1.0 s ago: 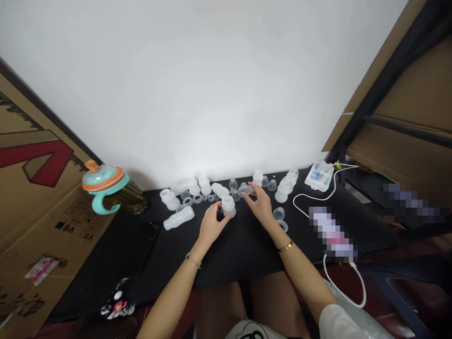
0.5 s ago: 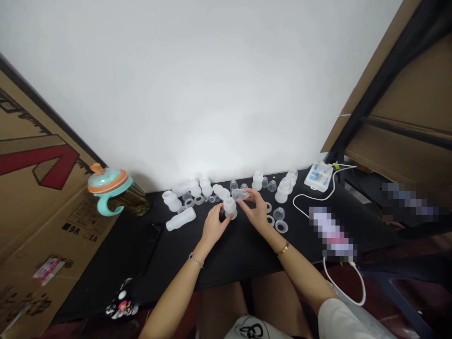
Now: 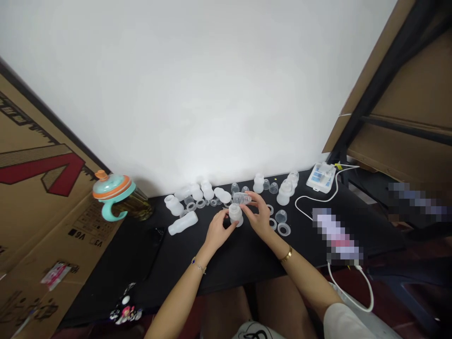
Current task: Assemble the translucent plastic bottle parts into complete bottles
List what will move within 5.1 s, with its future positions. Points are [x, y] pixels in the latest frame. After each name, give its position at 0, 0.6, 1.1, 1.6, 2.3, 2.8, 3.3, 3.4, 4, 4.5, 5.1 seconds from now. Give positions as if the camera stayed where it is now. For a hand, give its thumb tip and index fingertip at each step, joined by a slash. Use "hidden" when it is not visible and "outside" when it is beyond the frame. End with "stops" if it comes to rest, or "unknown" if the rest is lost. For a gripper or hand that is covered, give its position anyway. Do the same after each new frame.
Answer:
frosted plastic bottle body: [235, 215] [236, 217] [236, 217] [234, 215] [233, 214] [234, 215] [235, 214] [235, 213] [235, 214] [233, 217] [231, 227]
clear dome-shaped bottle top: [241, 198] [236, 204] [235, 206] [235, 206] [233, 207] [233, 206] [234, 206] [234, 206] [234, 206] [231, 204] [229, 205]
left hand: [236, 221]/[233, 213] [237, 222]/[234, 214] [236, 222]/[233, 215] [235, 221]/[232, 214] [233, 219]/[231, 212] [233, 219]/[231, 210] [232, 220]/[231, 211] [232, 220]/[231, 210] [233, 221]/[231, 209] [232, 222]/[227, 204] [235, 224]/[223, 199]
right hand: [242, 206]/[246, 193] [237, 209]/[236, 196] [235, 210]/[234, 197] [234, 210]/[232, 199] [233, 213]/[231, 199] [232, 213]/[230, 199] [233, 213]/[230, 199] [234, 213]/[231, 199] [234, 213]/[231, 199] [231, 217]/[231, 194] [227, 223]/[230, 196]

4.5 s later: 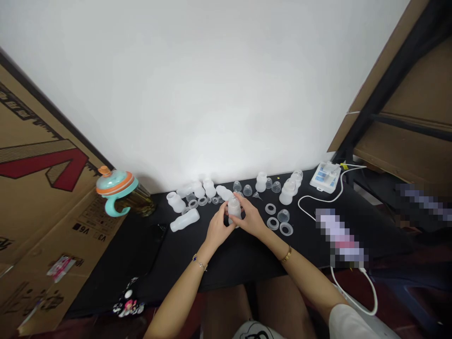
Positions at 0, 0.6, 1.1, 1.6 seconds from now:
frosted plastic bottle body: [234, 216] [233, 225] [232, 228] [232, 229]
right hand: [233, 216]/[233, 193] [229, 221]/[232, 194] [228, 226]/[230, 197] [229, 227]/[230, 198]

